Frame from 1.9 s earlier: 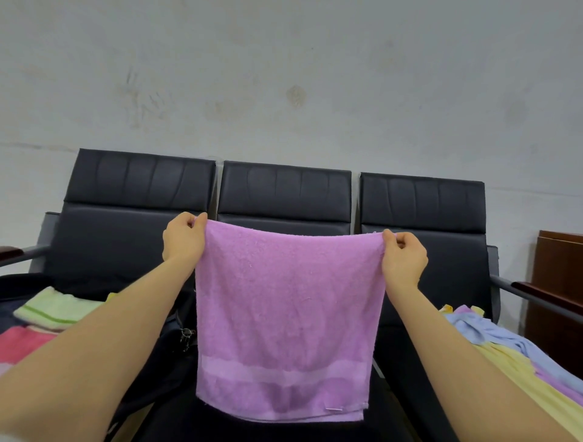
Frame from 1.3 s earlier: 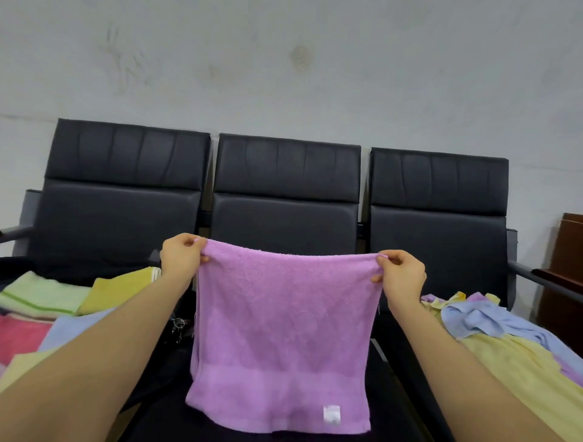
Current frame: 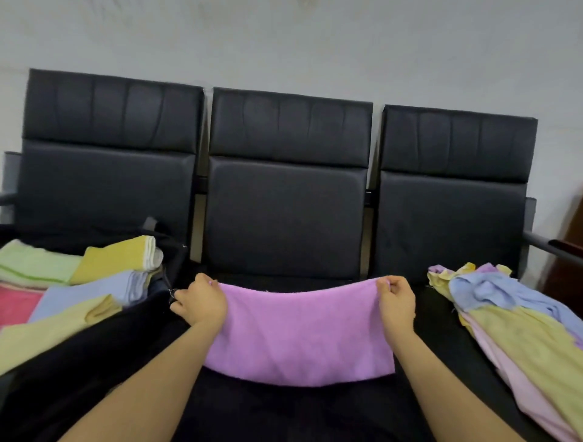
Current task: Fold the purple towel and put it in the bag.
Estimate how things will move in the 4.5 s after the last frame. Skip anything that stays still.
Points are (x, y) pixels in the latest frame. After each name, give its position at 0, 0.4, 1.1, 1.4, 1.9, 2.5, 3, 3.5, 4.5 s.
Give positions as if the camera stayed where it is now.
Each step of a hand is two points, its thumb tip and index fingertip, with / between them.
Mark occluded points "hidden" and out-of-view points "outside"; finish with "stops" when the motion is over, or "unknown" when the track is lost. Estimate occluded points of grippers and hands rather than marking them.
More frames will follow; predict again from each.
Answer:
purple towel: (299, 337) (301, 341) (300, 336) (293, 339) (299, 368) (298, 367) (282, 361) (266, 371) (296, 373)
left hand: (207, 282)/(209, 287) (226, 285)/(222, 288) (259, 302)/(254, 307) (258, 333)/(253, 306) (255, 343)/(252, 327) (229, 342)/(241, 320) (211, 347)/(212, 326) (243, 316)/(242, 290) (254, 356)/(254, 338)
right hand: (383, 280)/(379, 280) (375, 292)/(370, 293) (346, 299)/(345, 286) (326, 332)/(328, 308) (337, 360)/(332, 337) (293, 372)/(291, 344) (280, 367)/(278, 341) (267, 356)/(263, 341) (305, 358)/(309, 351)

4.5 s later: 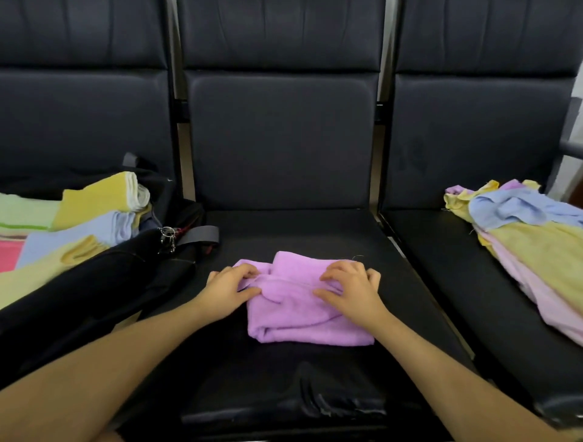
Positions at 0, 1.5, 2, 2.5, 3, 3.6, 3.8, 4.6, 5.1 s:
purple towel: (305, 301) (322, 308) (313, 305) (312, 306) (311, 303) (314, 301) stops
left hand: (260, 287)/(259, 270) (334, 266)/(333, 241) (284, 281)/(284, 266) (293, 300)/(284, 274) (294, 301)/(283, 276) (293, 335)/(289, 327) (298, 335)/(291, 323) (280, 297)/(275, 267) (277, 275)/(269, 258)
right hand: (313, 286)/(318, 279) (358, 339)/(374, 341) (323, 284)/(314, 272) (311, 298)/(300, 279) (326, 316)/(325, 281) (330, 343)/(330, 330) (336, 328)/(335, 324) (356, 316)/(353, 308) (351, 285)/(359, 279)

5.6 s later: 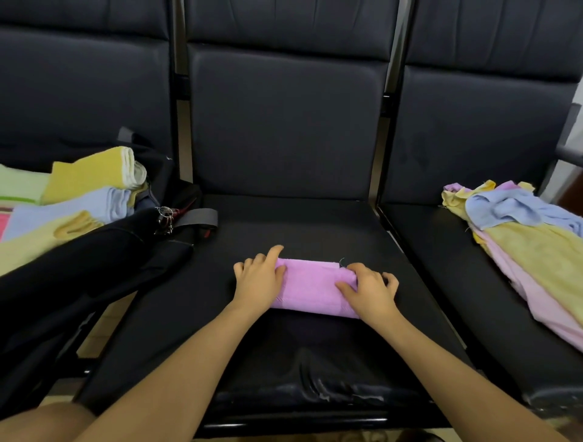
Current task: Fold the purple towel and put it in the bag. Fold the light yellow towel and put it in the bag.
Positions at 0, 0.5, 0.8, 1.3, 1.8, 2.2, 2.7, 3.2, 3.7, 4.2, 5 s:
purple towel: (312, 287) (307, 291) (283, 275) (130, 201) outside outside outside outside outside hidden hidden
left hand: (279, 259)/(275, 241) (276, 271)/(275, 259) (247, 251)/(245, 243) (81, 178)/(87, 171) outside outside outside outside outside/(11, 175) (315, 194)/(319, 179) (531, 269)/(538, 258)
right hand: (341, 275)/(347, 263) (339, 285)/(337, 272) (321, 261)/(319, 250) (190, 178)/(190, 165) outside/(10, 168) outside outside outside (56, 185)/(72, 186) (362, 209)/(363, 196) (559, 273)/(563, 270)

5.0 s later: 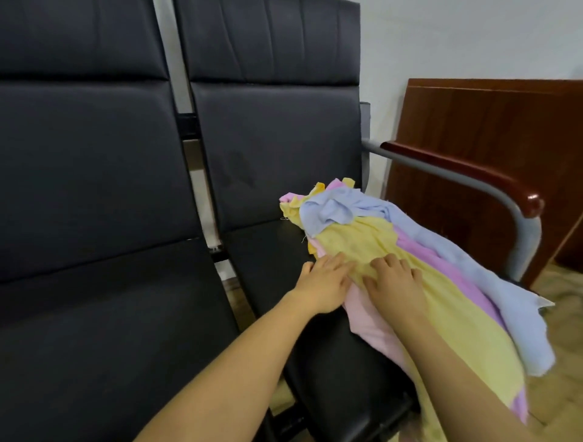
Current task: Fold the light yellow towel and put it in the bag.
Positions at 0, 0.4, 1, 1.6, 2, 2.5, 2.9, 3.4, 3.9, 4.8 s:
light yellow towel: (446, 319) (441, 314) (422, 320) (380, 323) (381, 322) (268, 366) (115, 384) (165, 345) (158, 345) (110, 391)
left hand: (347, 275)/(354, 259) (336, 273)/(347, 270) (300, 261)/(303, 280) (297, 268)/(292, 279) (286, 255)/(286, 274) (155, 275)/(160, 287) outside (1, 410)/(15, 383) outside/(0, 377) outside
right hand: (368, 271)/(373, 266) (360, 269)/(359, 277) (311, 259)/(311, 262) (364, 263)/(378, 250) (355, 252)/(356, 259) (226, 266)/(222, 276) (83, 306)/(80, 316) (78, 392)/(90, 356) (75, 376)/(93, 341) (105, 331)/(101, 341)

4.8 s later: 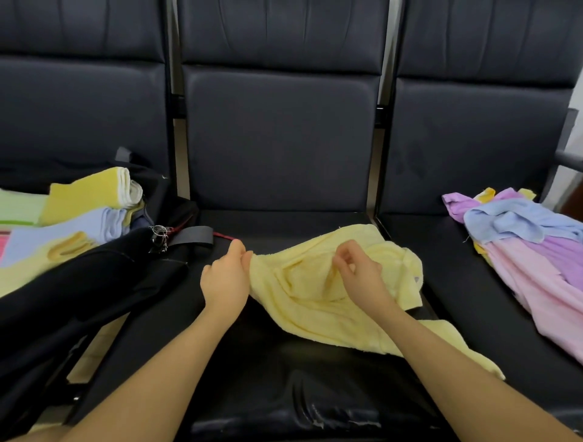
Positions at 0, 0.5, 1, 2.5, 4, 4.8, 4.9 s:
light yellow towel: (332, 296) (323, 288) (322, 289) (328, 293) (307, 242) (312, 210) (316, 198)
left hand: (245, 250)/(240, 256) (269, 211)/(278, 202) (267, 218)/(274, 208) (310, 229)/(318, 226) (197, 104)/(195, 80) (169, 95)/(176, 35) (172, 58)/outside
right hand: (335, 255)/(333, 260) (338, 223)/(335, 224) (355, 218)/(351, 222) (337, 217)/(333, 216) (440, 86)/(446, 53) (497, 66)/(515, 19) (501, 49)/(524, 0)

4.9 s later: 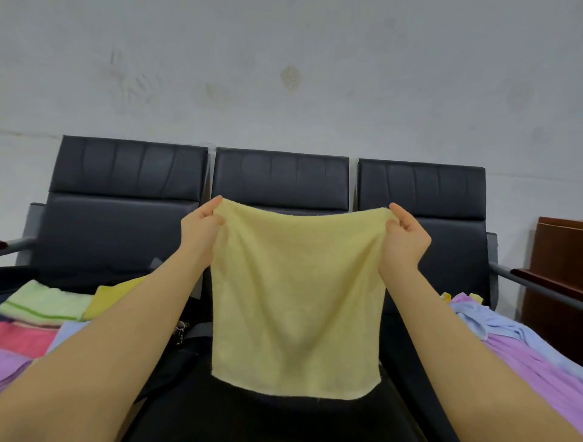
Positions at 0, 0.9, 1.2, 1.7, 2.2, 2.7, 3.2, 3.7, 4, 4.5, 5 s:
light yellow towel: (298, 301) (291, 321) (295, 308) (290, 331) (290, 351) (291, 325) (289, 324) (292, 313) (298, 262) (298, 314) (292, 364)
left hand: (222, 224)/(223, 198) (213, 218)/(218, 219) (206, 204)/(207, 212) (199, 221)/(203, 212) (209, 253)/(207, 259) (209, 229)/(211, 224) (211, 234)/(209, 226) (220, 225)/(214, 214) (228, 201)/(225, 190) (218, 277)/(223, 264) (224, 321)/(229, 316)
right hand: (385, 226)/(392, 206) (394, 241)/(388, 236) (397, 230)/(390, 222) (398, 238)/(391, 233) (381, 265)/(379, 278) (382, 244)/(375, 238) (386, 247)/(377, 241) (380, 238)/(374, 234) (370, 210)/(370, 206) (379, 283)/(376, 279) (362, 327)/(357, 326)

